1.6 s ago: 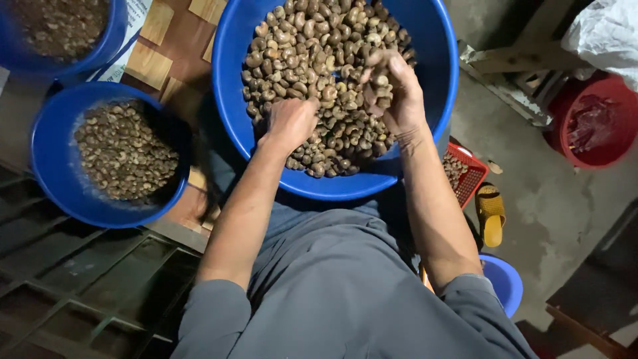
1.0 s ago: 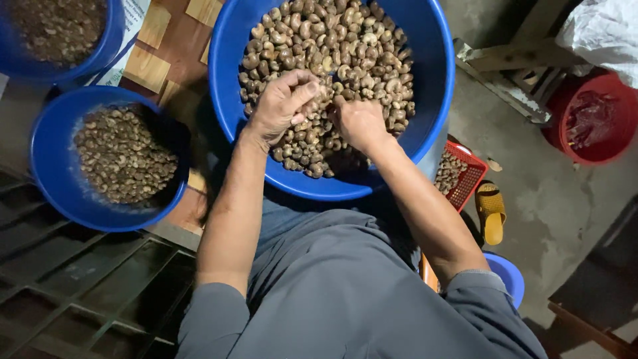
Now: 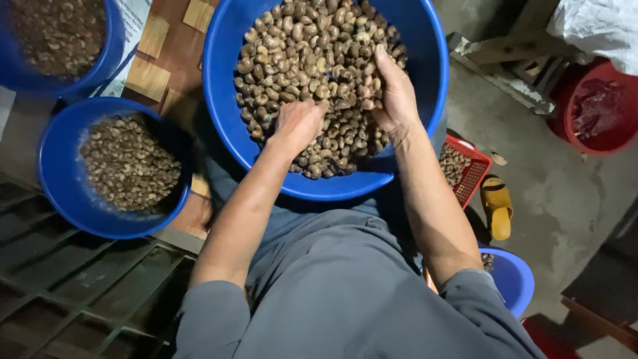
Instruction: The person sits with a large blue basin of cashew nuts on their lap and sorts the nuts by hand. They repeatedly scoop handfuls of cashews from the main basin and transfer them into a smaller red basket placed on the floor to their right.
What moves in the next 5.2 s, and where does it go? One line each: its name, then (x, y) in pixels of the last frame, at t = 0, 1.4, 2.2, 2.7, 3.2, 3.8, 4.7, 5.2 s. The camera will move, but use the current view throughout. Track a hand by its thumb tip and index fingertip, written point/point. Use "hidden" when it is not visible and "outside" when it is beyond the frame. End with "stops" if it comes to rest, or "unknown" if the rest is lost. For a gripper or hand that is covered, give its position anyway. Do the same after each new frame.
handful of cashews: (373, 90) (318, 114) (368, 140) (481, 141) (453, 170) hidden hidden hidden
left hand: (311, 118)/(324, 107) (293, 85)/(301, 91) (341, 132)/(337, 104) (364, 194)/(351, 180) (360, 195)/(348, 176) (367, 124)/(369, 112) (349, 108)/(344, 97) (344, 81)/(342, 88)
right hand: (378, 47)/(372, 69) (330, 103)/(316, 110) (394, 84)/(366, 106) (507, 125)/(483, 127) (472, 155)/(458, 155) (465, 127)/(465, 130) (384, 71)/(384, 71) (376, 97)/(381, 83)

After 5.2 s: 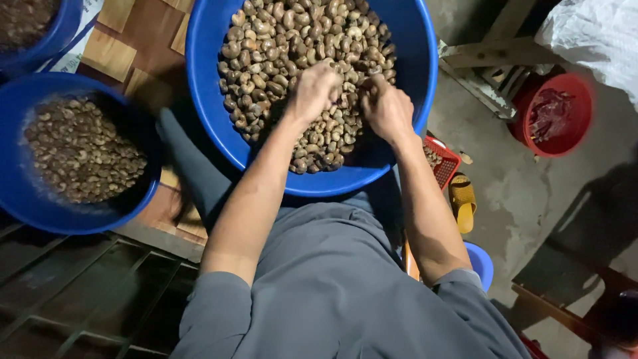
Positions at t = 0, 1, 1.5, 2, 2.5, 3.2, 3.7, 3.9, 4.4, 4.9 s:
handful of cashews: hidden hidden hidden (429, 76) hidden hidden (393, 94) (394, 93) (397, 92) (400, 90)
left hand: (337, 79)/(335, 86) (355, 99)/(349, 97) (340, 58)/(343, 73) (372, 118)/(380, 107) (358, 103)/(357, 100) (360, 98)/(352, 114) (345, 101)/(351, 97) (346, 106)/(344, 120) (352, 109)/(352, 109) (348, 70)/(350, 76)
right hand: (366, 98)/(371, 84) (394, 71)/(388, 85) (355, 113)/(365, 104) (454, 46)/(423, 61) (390, 101)/(393, 95) (385, 104)/(391, 99) (390, 87)/(388, 80) (381, 84)/(380, 89) (381, 97)/(381, 99) (404, 75)/(404, 79)

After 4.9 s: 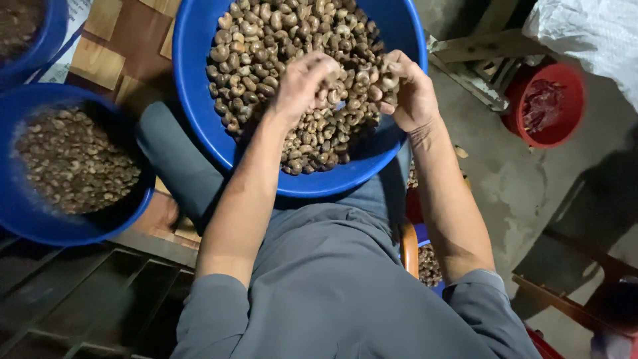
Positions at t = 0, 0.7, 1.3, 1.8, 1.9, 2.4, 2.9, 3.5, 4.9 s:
handful of cashews: (387, 85) (381, 92) (376, 99) (354, 116) (354, 117) (353, 120) (358, 115) (331, 132) hidden
left hand: (334, 67)/(337, 73) (310, 116)/(310, 113) (320, 110)/(322, 102) (293, 71)/(302, 84) (301, 79)/(301, 86) (306, 115)/(302, 115) (309, 118)/(300, 116) (344, 126)/(345, 110) (324, 120)/(319, 114)
right hand: (390, 69)/(391, 73) (357, 124)/(356, 114) (378, 70)/(360, 96) (344, 113)/(352, 118) (341, 126)/(351, 126) (337, 109)/(340, 116) (362, 80)/(346, 89) (331, 95)/(312, 103) (429, 151)/(433, 141)

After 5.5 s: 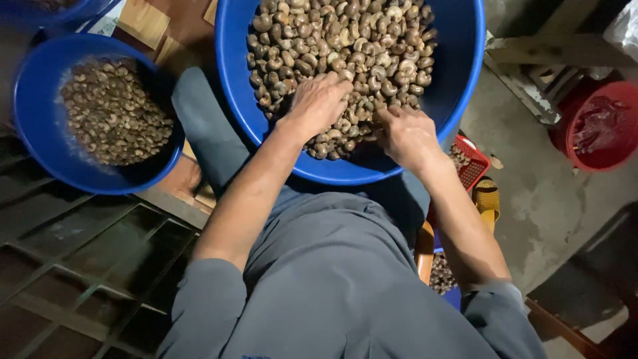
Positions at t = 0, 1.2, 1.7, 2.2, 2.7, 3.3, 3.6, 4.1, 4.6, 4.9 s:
handful of cashews: hidden hidden hidden (412, 100) hidden hidden hidden hidden (390, 110) (413, 103)
left hand: (345, 105)/(346, 96) (355, 111)/(353, 105) (354, 118)/(357, 96) (356, 117)/(361, 110) (350, 118)/(350, 106) (353, 87)/(346, 87) (342, 82)/(350, 80) (345, 117)/(331, 109) (359, 86)/(354, 98) (366, 99)/(366, 105)
right hand: (384, 146)/(381, 118) (368, 117)/(374, 112) (364, 133)/(370, 119) (418, 83)/(410, 74) (377, 103)/(381, 94) (355, 134)/(356, 122) (353, 143)/(360, 127) (353, 128)/(365, 119) (385, 98)/(385, 98) (428, 67)/(409, 91)

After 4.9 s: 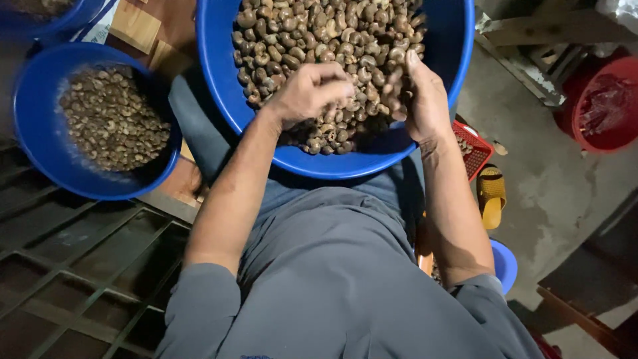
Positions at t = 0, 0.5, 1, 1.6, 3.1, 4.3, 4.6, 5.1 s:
handful of cashews: (398, 92) (387, 104) hidden hidden hidden (411, 94) (500, 124) (454, 166)
left hand: (349, 90)/(350, 97) (334, 141)/(329, 134) (327, 83)/(329, 81) (323, 102)/(324, 106) (331, 78)/(326, 86) (345, 60)/(344, 45) (348, 105)/(352, 96) (337, 105)/(337, 100)
right hand: (410, 53)/(393, 79) (375, 76)/(373, 92) (349, 127)/(349, 115) (342, 131)/(347, 120) (339, 112)/(337, 103) (430, 58)/(399, 69) (539, 106)/(505, 109) (466, 148)/(459, 155)

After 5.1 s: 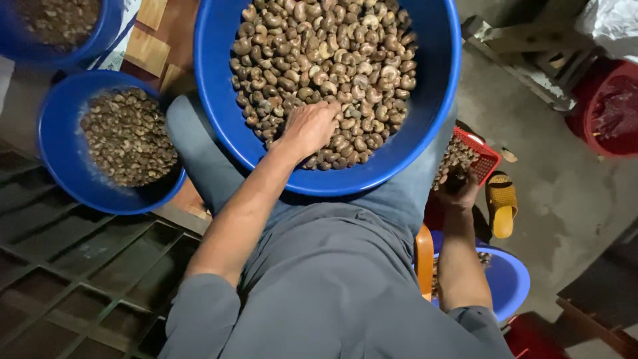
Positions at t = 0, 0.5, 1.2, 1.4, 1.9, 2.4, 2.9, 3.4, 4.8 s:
left hand: (333, 125)/(333, 119) (336, 82)/(337, 81) (346, 100)/(342, 93) (345, 101)/(343, 93) (342, 87)/(348, 74) (342, 65)/(346, 51) (361, 55)/(357, 42) (319, 64)/(318, 61) (306, 58)/(320, 58)
right hand: (467, 161)/(460, 168) (458, 177)/(464, 167) (373, 95)/(382, 63) (368, 119)/(374, 75) (369, 76)/(368, 65) (380, 41)/(391, 38) (465, 4)/(440, 16) (420, 13)/(417, 30) (336, 68)/(341, 63)

